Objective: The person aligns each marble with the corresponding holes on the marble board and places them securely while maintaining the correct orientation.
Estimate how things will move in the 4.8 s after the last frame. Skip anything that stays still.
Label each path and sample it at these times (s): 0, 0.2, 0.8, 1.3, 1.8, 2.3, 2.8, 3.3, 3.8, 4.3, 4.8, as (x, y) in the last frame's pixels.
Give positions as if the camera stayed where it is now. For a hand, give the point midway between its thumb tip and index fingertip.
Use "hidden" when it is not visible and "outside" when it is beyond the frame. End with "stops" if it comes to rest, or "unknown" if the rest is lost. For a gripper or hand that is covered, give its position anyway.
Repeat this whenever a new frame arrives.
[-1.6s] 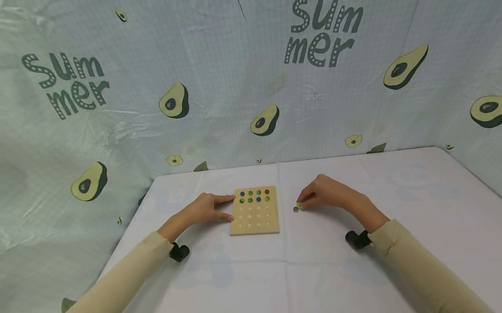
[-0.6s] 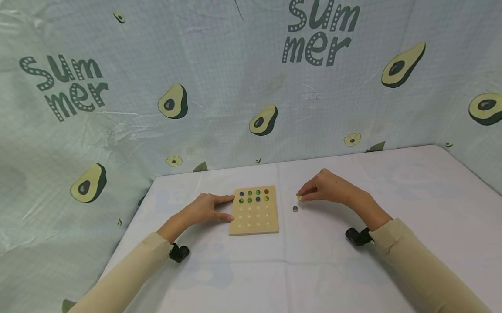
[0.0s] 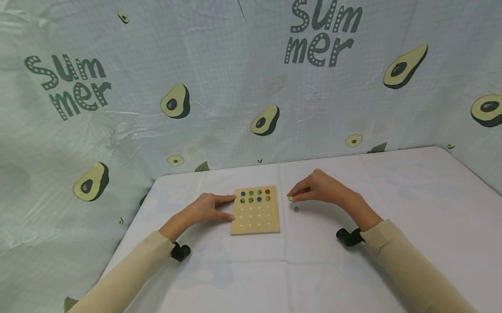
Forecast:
yellow-green glass marble: (290, 198) (285, 198) (276, 200) (269, 200) (263, 201) (256, 202) (251, 201) (249, 202) (245, 205) (241, 206) (241, 207)
right hand: (288, 201) (283, 201) (273, 201) (266, 202) (260, 203) (253, 203) (248, 203) (246, 203) (242, 205) (239, 207) (238, 208)

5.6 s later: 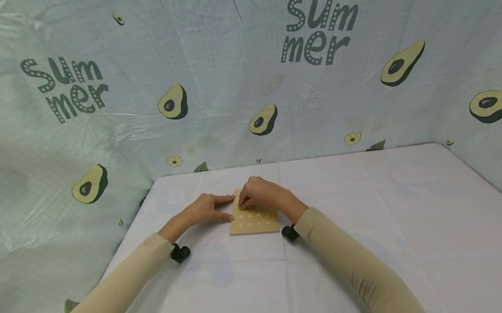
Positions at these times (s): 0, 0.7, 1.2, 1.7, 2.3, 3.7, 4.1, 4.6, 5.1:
dark gray glass marble: (295, 208) (295, 208) (295, 208) (295, 208) (295, 208) (296, 205) (292, 204) (286, 203) (276, 204)
right hand: (238, 209) (237, 209) (253, 194) (293, 199) (293, 207) (294, 207) (291, 205) (284, 204) (275, 205)

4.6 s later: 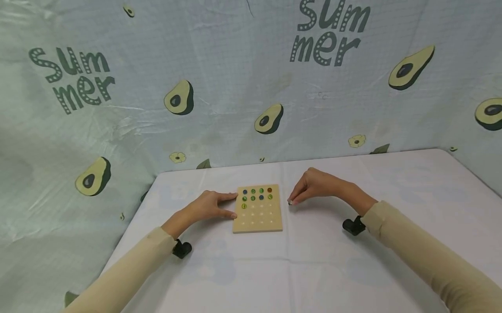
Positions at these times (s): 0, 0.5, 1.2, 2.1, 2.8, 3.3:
dark gray glass marble: (290, 203) (281, 203) (266, 205) (256, 205) stops
right hand: (289, 204) (279, 204) (264, 206) (253, 206) stops

